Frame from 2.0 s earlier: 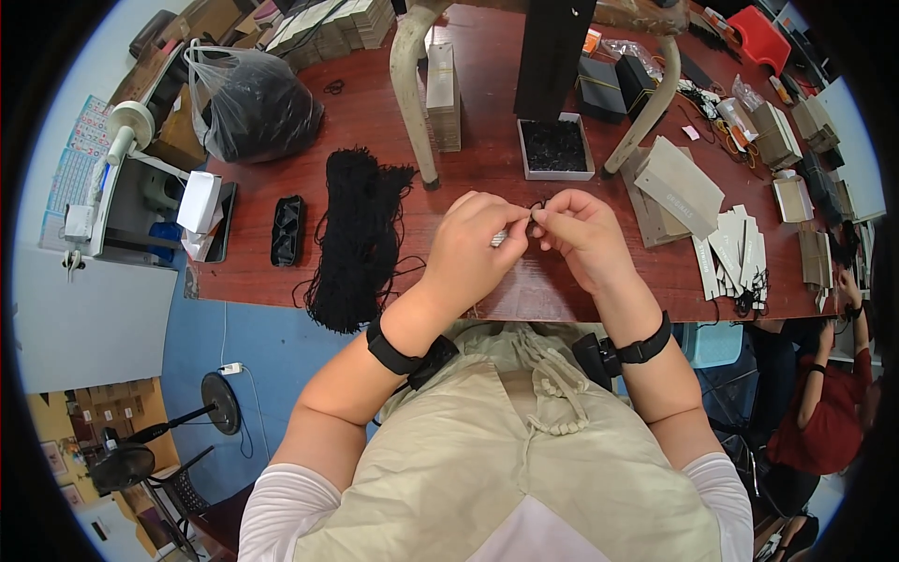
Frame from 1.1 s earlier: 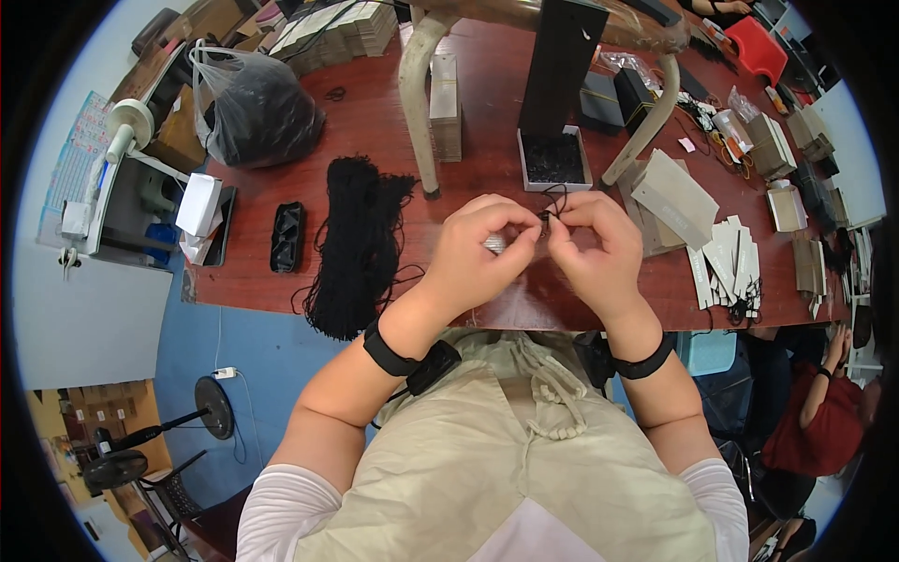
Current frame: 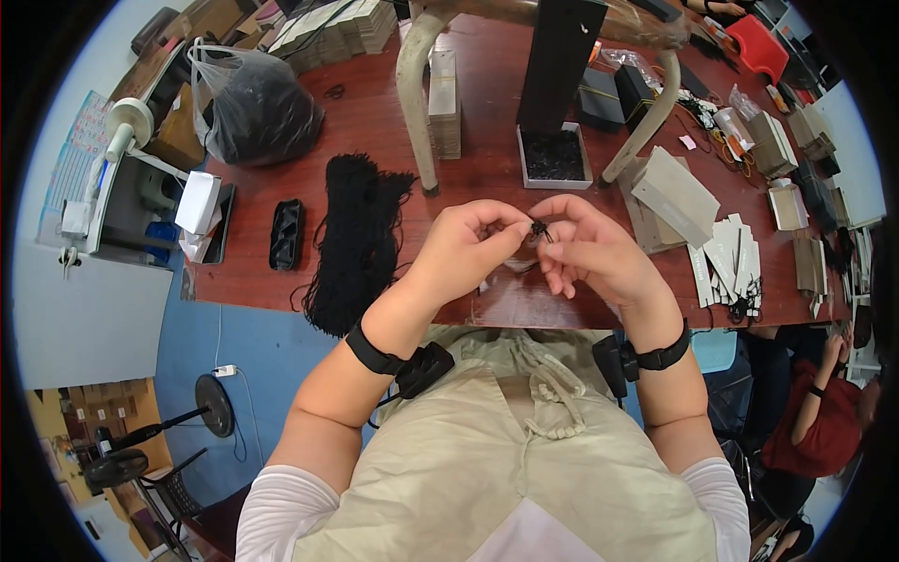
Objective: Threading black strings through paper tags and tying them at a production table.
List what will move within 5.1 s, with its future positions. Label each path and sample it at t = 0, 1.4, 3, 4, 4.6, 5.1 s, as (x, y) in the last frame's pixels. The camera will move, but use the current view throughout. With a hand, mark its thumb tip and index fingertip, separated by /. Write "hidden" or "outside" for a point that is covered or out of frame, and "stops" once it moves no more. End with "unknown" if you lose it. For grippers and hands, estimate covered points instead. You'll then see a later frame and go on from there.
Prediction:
black string: (539, 229) (535, 236) (528, 254) (530, 209) (541, 71) (522, 89)
grey paper tag: (676, 195) (676, 195) (676, 195) (577, 69) (572, 76) (608, 74)
left hand: (524, 230)/(528, 228) (515, 236)/(523, 225) (533, 265)/(531, 264) (514, 226)/(502, 248) (519, 95)/(517, 112) (504, 126)/(501, 113)
right hand: (551, 247)/(537, 214) (542, 238)/(538, 227) (546, 251)/(548, 233) (576, 111)/(580, 84) (550, 103)/(582, 96) (630, 120)/(649, 123)

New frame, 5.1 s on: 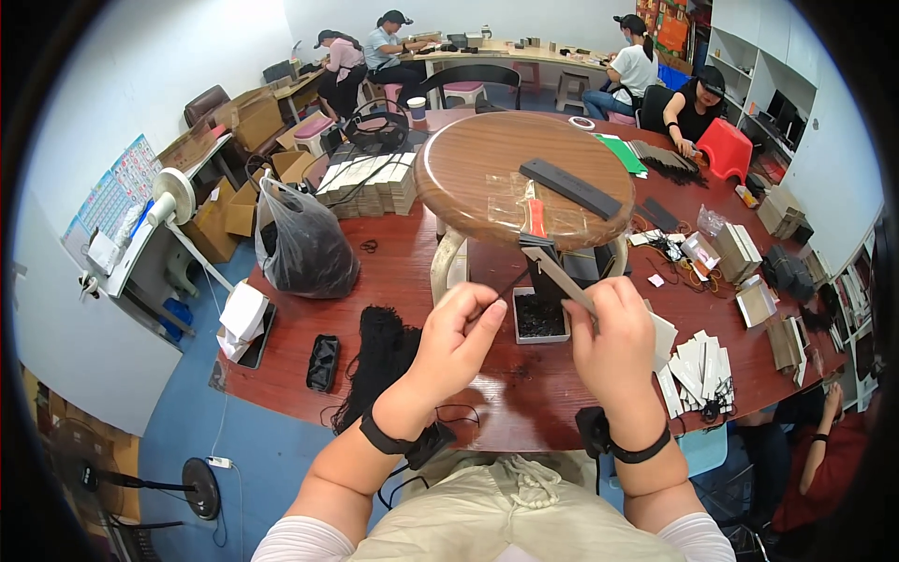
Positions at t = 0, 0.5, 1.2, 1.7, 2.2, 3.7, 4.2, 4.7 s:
black string: (511, 284) (521, 293) (507, 321) (507, 326) (514, 329) (544, 373) (539, 385) (549, 386)
grey paper tag: (560, 278) (550, 294) (512, 317) (507, 334) (508, 344) (517, 391) (524, 400) (521, 400)
black paper tag: hidden hidden (522, 312) (545, 291) hidden hidden hidden hidden
left hand: (499, 310)/(497, 301) (495, 326)/(501, 340) (500, 333)/(508, 339) (500, 337)/(508, 345) (506, 346)/(517, 354) (534, 408)/(531, 333) (530, 416)/(540, 380) (521, 416)/(536, 385)
right hand: (578, 301)/(590, 302) (541, 324)/(541, 297) (540, 331)/(523, 315) (564, 287)/(554, 287) (538, 292)/(535, 289) (542, 375)/(537, 370) (559, 380)/(553, 375) (595, 360)/(584, 346)

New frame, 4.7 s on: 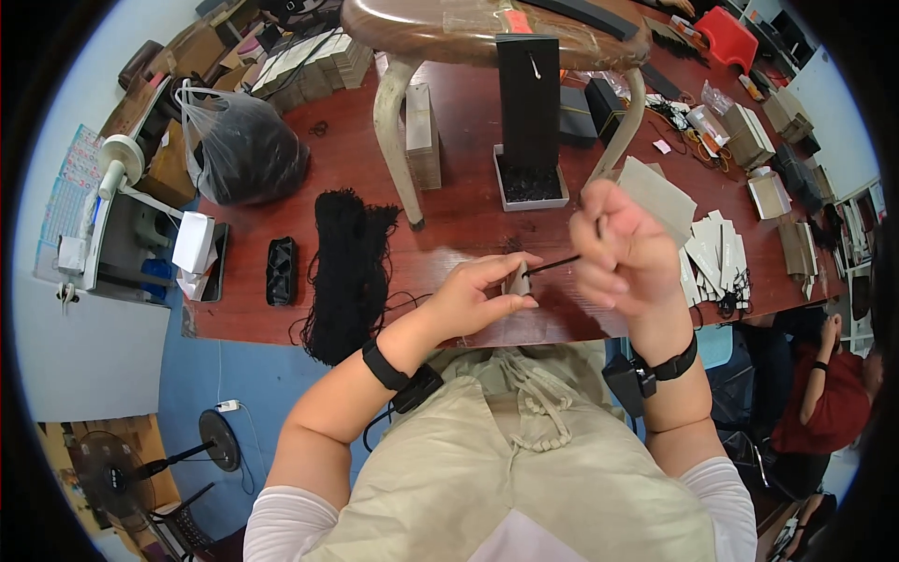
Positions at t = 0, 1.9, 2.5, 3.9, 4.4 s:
black string: hidden (467, 301) (490, 294) (492, 278) (531, 261)
left hand: (519, 301)/(533, 261) (455, 295)/(449, 285) (472, 302)/(471, 291) (475, 226)/(491, 248) (515, 283)/(516, 294)
right hand: (619, 226)/(602, 205) (502, 302)/(504, 292) (512, 290)/(516, 282) (543, 271)/(526, 267) (529, 267)/(504, 269)

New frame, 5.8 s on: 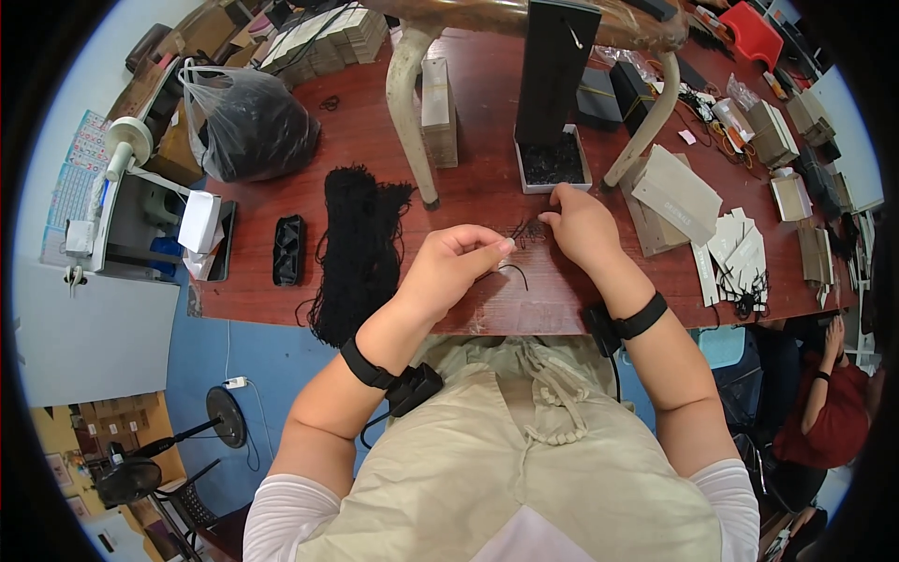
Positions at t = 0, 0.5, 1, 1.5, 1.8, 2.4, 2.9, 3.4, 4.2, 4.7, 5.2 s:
black string: (517, 244) (520, 237) (536, 252) (535, 255) (530, 241) (536, 246) (541, 251) (536, 241) (512, 274) (545, 240) (535, 240)
left hand: (507, 245)/(509, 247) (507, 252)/(511, 256) (518, 265)/(521, 265) (518, 268)/(522, 264) (513, 258)/(519, 256) (516, 263)/(521, 262) (518, 271)/(521, 267) (520, 260)/(525, 258) (510, 274)/(506, 277) (518, 252)/(518, 238) (513, 260)/(516, 247)
right hand: (546, 216)/(559, 209) (559, 223)/(569, 212) (557, 241)/(554, 227) (561, 246)/(550, 233) (558, 248)/(540, 245) (568, 230)/(568, 225) (567, 233)/(567, 235) (552, 245)/(541, 241) (541, 273)/(537, 264) (539, 257)/(541, 250) (540, 243)/(536, 242)

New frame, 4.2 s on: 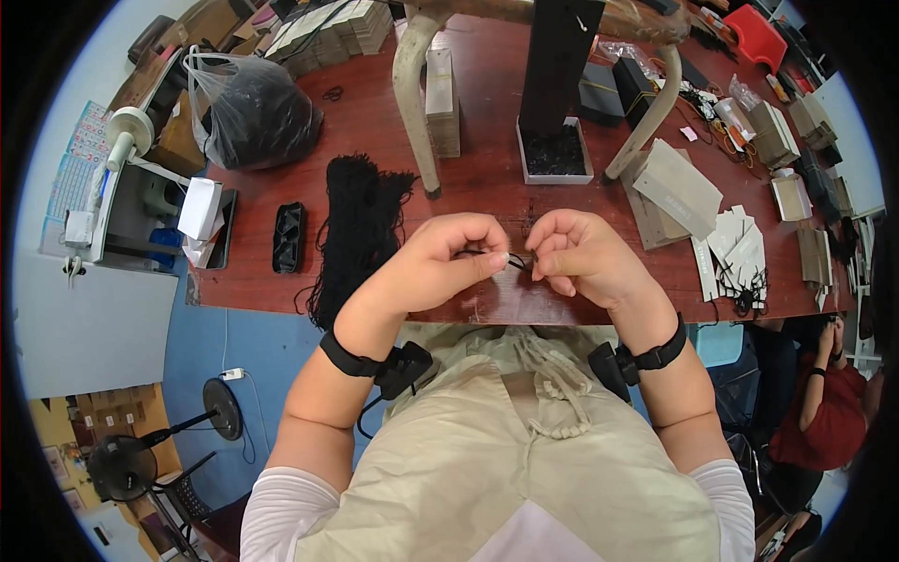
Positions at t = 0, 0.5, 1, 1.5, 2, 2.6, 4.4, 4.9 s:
black string: (513, 260) (546, 228) (536, 227) (544, 230) (544, 227) (533, 234) (530, 248) (560, 261)
left hand: (511, 260)/(507, 263) (519, 239)/(519, 226) (514, 247)/(517, 234) (522, 255)/(525, 243) (515, 241)/(520, 235) (514, 242)/(523, 237) (513, 238)/(510, 259) (544, 272)/(546, 279)
right hand: (542, 260)/(538, 251) (540, 244)/(542, 237) (541, 231)/(538, 230) (549, 238)/(554, 230) (550, 235)/(560, 233) (550, 230)/(553, 233) (559, 257)/(556, 259) (570, 269)/(570, 257)

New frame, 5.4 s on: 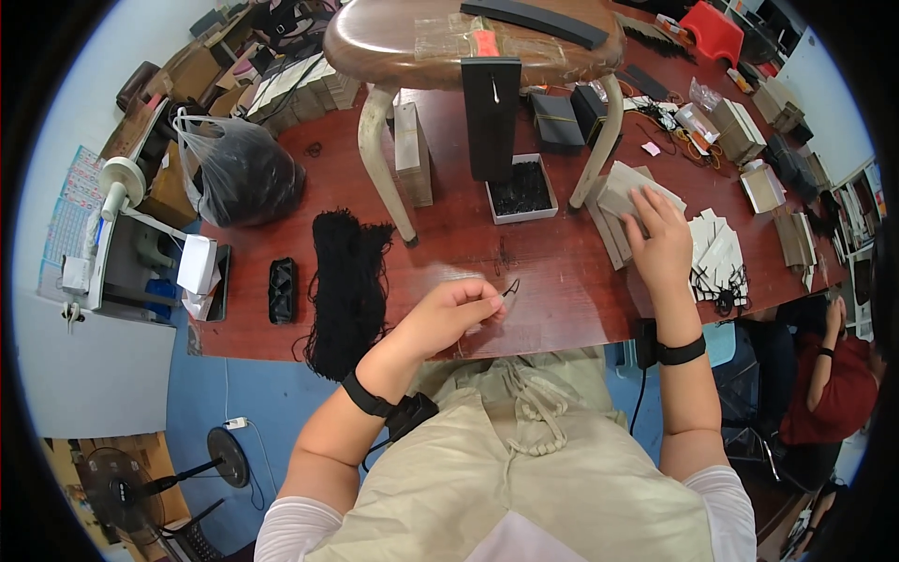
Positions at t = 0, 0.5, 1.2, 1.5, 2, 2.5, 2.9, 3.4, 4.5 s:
black string: (510, 288) (476, 288) (489, 188) (497, 110) (482, 137) (486, 139) (490, 145) (488, 149) (524, 160)
grey paper tag: (635, 192) (640, 196) (513, 116) (517, 120) (489, 114) (524, 128) (526, 145) (532, 145) (440, 225)
left hand: (497, 303)/(499, 313) (468, 294)/(472, 303) (476, 203)/(501, 200) (456, 145)/(477, 147) (457, 188)/(470, 196) (457, 188)/(471, 200) (459, 202)/(472, 212) (453, 205)/(468, 217) (449, 239)/(464, 228)
right hand: (630, 217)/(638, 192) (625, 220)/(635, 188) (506, 144)/(539, 105) (505, 149)/(533, 122) (479, 145)/(525, 133) (509, 140)/(555, 133) (508, 195)/(544, 186) (535, 182)/(549, 144) (554, 126)/(519, 140)

